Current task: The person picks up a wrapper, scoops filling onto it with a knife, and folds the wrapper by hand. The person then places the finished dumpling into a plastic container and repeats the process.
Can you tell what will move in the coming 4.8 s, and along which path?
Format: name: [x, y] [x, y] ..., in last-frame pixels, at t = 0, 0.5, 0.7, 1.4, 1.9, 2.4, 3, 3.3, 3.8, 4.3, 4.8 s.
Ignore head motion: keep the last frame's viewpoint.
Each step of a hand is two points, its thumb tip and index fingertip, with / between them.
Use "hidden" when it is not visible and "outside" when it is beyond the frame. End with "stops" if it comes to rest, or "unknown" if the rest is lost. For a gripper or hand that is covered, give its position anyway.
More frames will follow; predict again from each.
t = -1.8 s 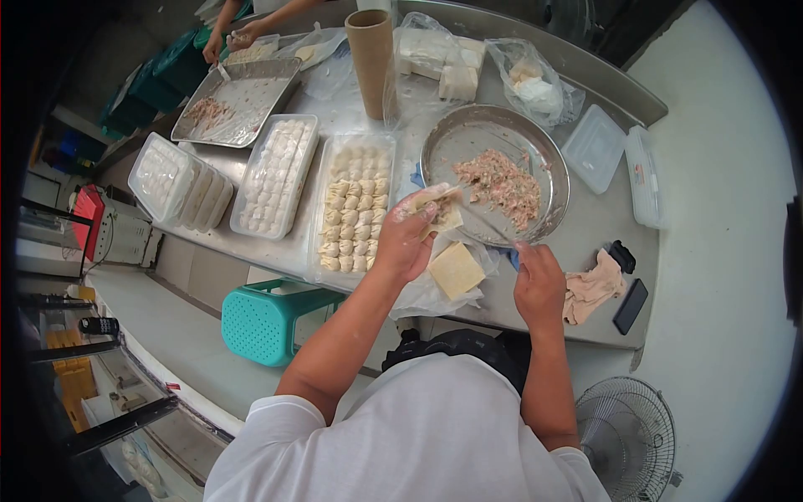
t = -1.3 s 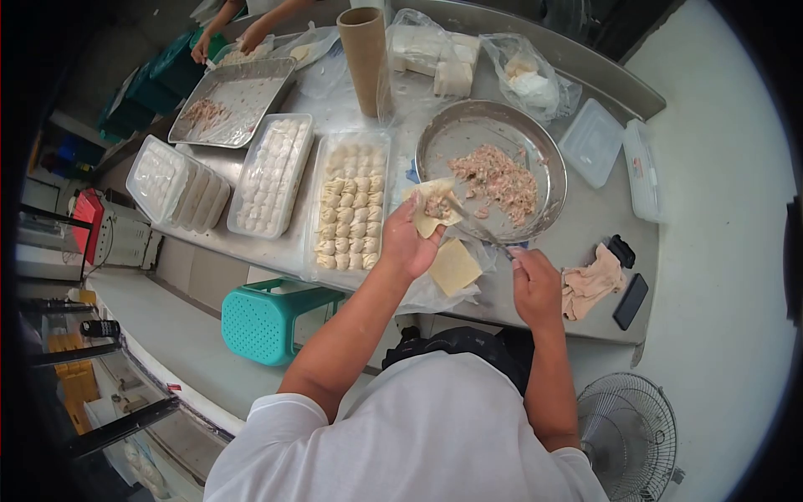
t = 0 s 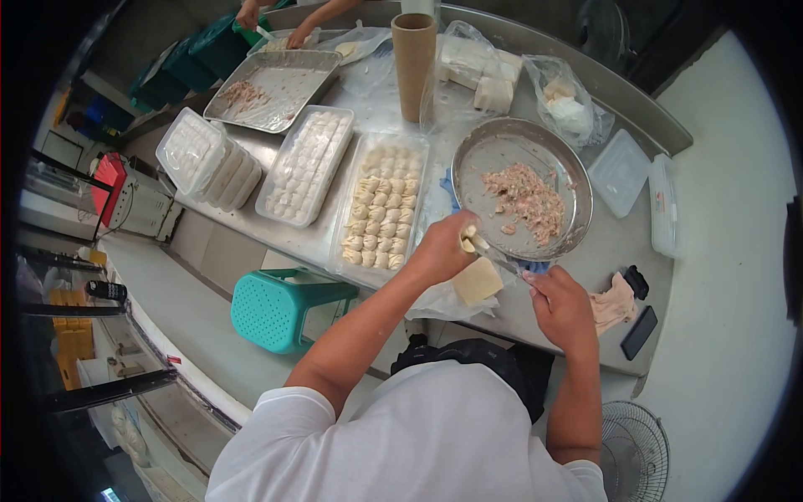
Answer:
metal knife: [506, 262] [523, 228] [552, 232] [548, 258] [546, 219] [517, 242] [521, 247] [517, 246] [503, 259] [507, 266] [511, 244]
yellow dumpling wrapper: [469, 237] [492, 244] [494, 259] [407, 165] [413, 174] hidden hidden hidden hidden hidden hidden
yellow dumpling wrapper: hidden hidden hidden hidden hidden hidden [462, 264] [435, 234] [465, 235] [464, 246] [468, 242]
left hand: [474, 241]/[475, 216] [498, 233]/[501, 234] [499, 259]/[503, 238] [408, 173]/[414, 164] [465, 242]/[475, 228] [495, 287]/[497, 270] [458, 249]/[463, 246] [416, 213]/[434, 208] [447, 210]/[465, 211] [474, 258]/[472, 234] [484, 230]/[493, 235]
right hand: [539, 289]/[533, 275] [497, 262]/[491, 265] [513, 248]/[508, 251] [524, 279]/[521, 278] [564, 241]/[562, 231] [542, 252]/[538, 248] [549, 258]/[546, 249] [548, 267]/[543, 258] [529, 286]/[527, 272] [544, 284]/[539, 273] [482, 274]/[484, 269]

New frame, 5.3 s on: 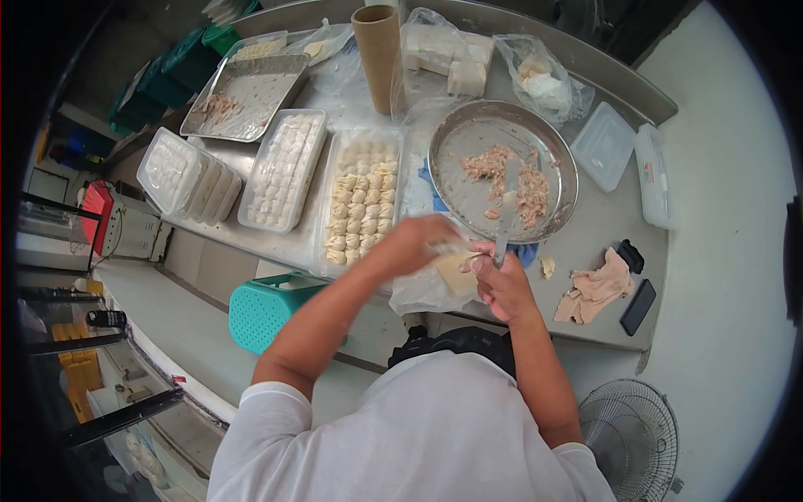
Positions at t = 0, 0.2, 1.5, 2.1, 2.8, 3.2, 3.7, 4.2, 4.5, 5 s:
metal knife: [506, 218] [525, 227] [515, 229] [505, 239] [483, 238] [485, 242] [473, 243] [481, 261] [514, 235] [519, 229]
yellow dumpling wrapper: [444, 245] [367, 172] [375, 167] hidden hidden hidden hidden hidden hidden hidden
yellow dumpling wrapper: hidden hidden hidden [476, 259] [416, 213] [445, 222] [434, 220] [440, 240] [442, 235] [471, 256]
yellow dumpling wrapper: hidden hidden hidden hidden [440, 223] [420, 206] stops
left hand: [446, 247]/[455, 233] [375, 172]/[375, 164] [480, 268]/[482, 257] [471, 266]/[473, 254] [389, 195]/[408, 185] [425, 205]/[446, 197] [417, 202]/[437, 200] [446, 245]/[446, 227] [463, 236]/[458, 233] [461, 257]/[467, 247]
right hand: [477, 257]/[472, 250] [494, 265]/[491, 258] [545, 237]/[542, 236] [530, 252]/[525, 245] [502, 265]/[500, 250] [515, 278]/[512, 259] [508, 273]/[500, 257] [526, 285]/[518, 271] [503, 279]/[505, 276] [482, 253]/[481, 250]

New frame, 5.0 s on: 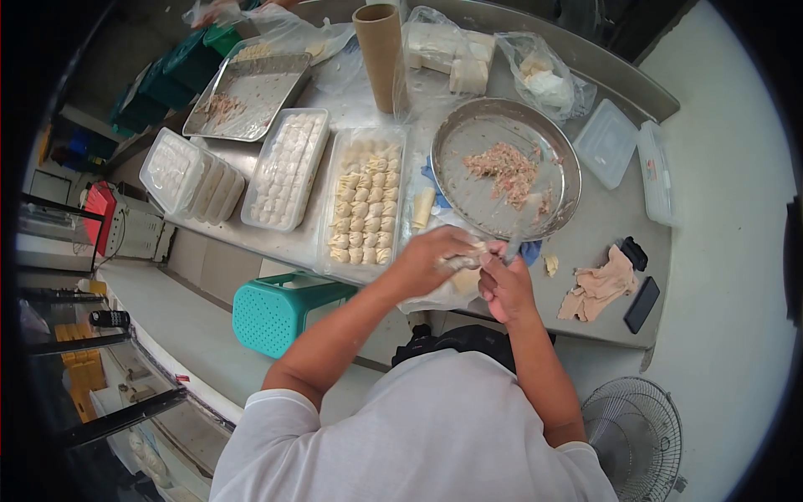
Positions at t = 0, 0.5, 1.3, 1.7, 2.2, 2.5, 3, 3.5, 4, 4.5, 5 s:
metal knife: [522, 226] [538, 242] [562, 212] [530, 203] [520, 208] [499, 224] [491, 236] [524, 197] [480, 237] [485, 244] [501, 227]
yellow dumpling wrapper: [474, 254] [360, 161] hidden hidden hidden hidden hidden hidden hidden hidden hidden
yellow dumpling wrapper: [423, 207] [423, 207] [429, 198] [423, 202] [427, 212] [426, 216] [452, 210] [446, 210] [452, 218] [447, 223] [446, 224]
left hand: [465, 254]/[470, 244] [357, 164]/[370, 145] [412, 214]/[422, 207] [399, 198]/[411, 189] [408, 209]/[414, 198] [412, 205]/[417, 193] [433, 198]/[450, 188] [428, 192]/[441, 182] [430, 190]/[451, 190] [466, 236]/[461, 207] [470, 216]/[473, 216]
right hand: [486, 250]/[485, 247] [509, 272]/[505, 269] [556, 236]/[554, 222] [549, 226]/[541, 220] [548, 226]/[542, 222] [527, 235]/[521, 228] [534, 262]/[526, 247] [554, 227]/[549, 213] [521, 264]/[512, 248] [520, 273]/[517, 257] [485, 264]/[489, 258]

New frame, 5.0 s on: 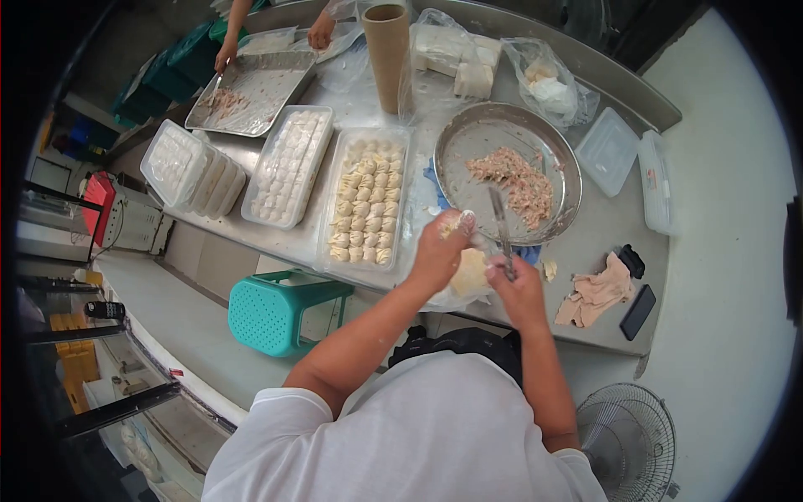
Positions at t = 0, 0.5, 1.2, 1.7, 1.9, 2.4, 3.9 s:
metal knife: [502, 231] [493, 215] [532, 237] [540, 208] [514, 191] [501, 224] [519, 235]
yellow dumpling wrapper: [450, 226] [455, 257] [357, 163] [372, 163] hidden hidden hidden
left hand: [472, 219]/[475, 219] [444, 260]/[459, 247] [345, 164]/[362, 155] [361, 170]/[377, 157] [401, 196]/[419, 174] [471, 287]/[480, 268] [488, 277]/[482, 264]
right hand: [485, 267]/[489, 261] [465, 259]/[460, 251] [511, 276]/[509, 273] [542, 230]/[538, 216] [535, 214]/[530, 204] [533, 233]/[522, 226] [516, 263]/[519, 247]

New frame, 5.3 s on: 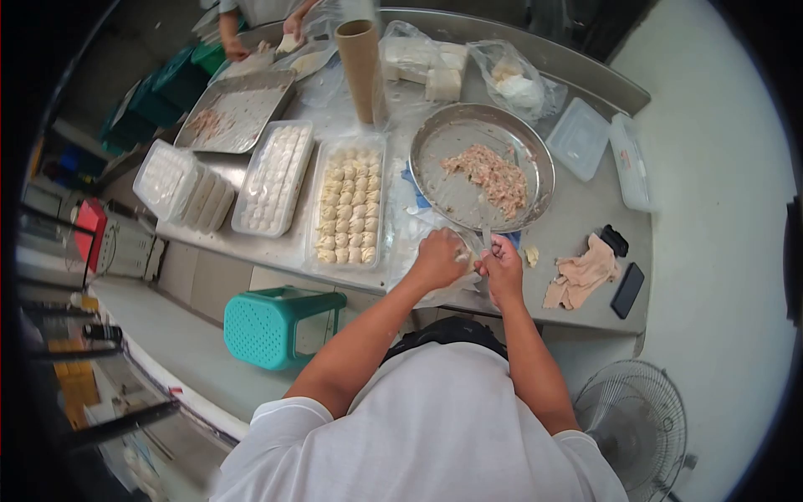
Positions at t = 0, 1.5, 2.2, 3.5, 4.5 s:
metal knife: [486, 226] [432, 252] [504, 235] [483, 225] [484, 217]
yellow dumpling wrapper: [467, 256] [397, 226] [458, 247] hidden hidden
left hand: [463, 257]/[460, 247] [410, 244]/[409, 212] [466, 239]/[478, 237] [403, 196]/[419, 181] [389, 204]/[404, 195]
right hand: [483, 248]/[486, 233] [468, 279]/[460, 264] [470, 258]/[464, 258] [503, 251]/[502, 236] [512, 224]/[507, 213]

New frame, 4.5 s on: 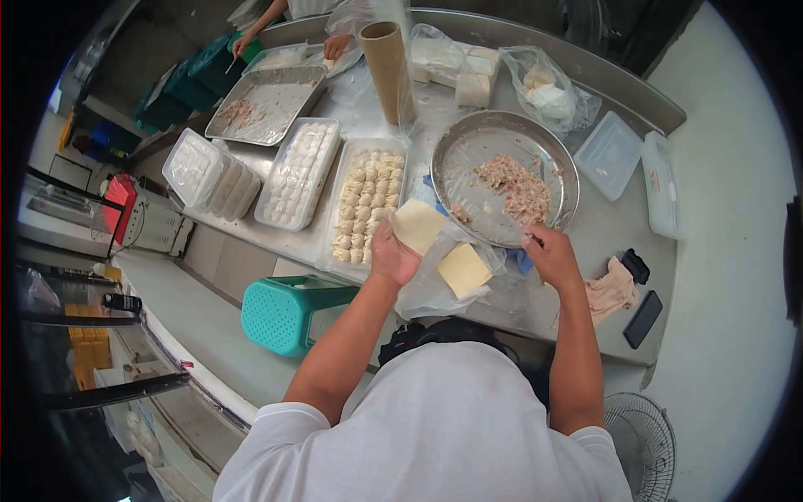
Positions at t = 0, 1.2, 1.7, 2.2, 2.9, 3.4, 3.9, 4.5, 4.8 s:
metal knife: [499, 231] [471, 233] [509, 246] [527, 224] [503, 265] [515, 194] [501, 231] stops
yellow dumpling wrapper: [418, 226] [425, 203] [434, 233] [464, 261] [393, 148] stops
left hand: [402, 211]/[418, 202] [408, 190]/[423, 180] [451, 237]/[441, 234] [469, 256]/[474, 235] [394, 152]/[401, 142] [458, 288]/[472, 274] [457, 293]/[467, 284] [459, 290]/[469, 279] [464, 283]/[472, 271]
right hand: [527, 241]/[523, 229] [506, 263]/[498, 246] [529, 266]/[529, 256] [482, 246]/[479, 242] [483, 292]/[481, 291] [535, 218]/[532, 211] [530, 239]/[524, 233] [531, 245]/[525, 241] [506, 260]/[506, 251]

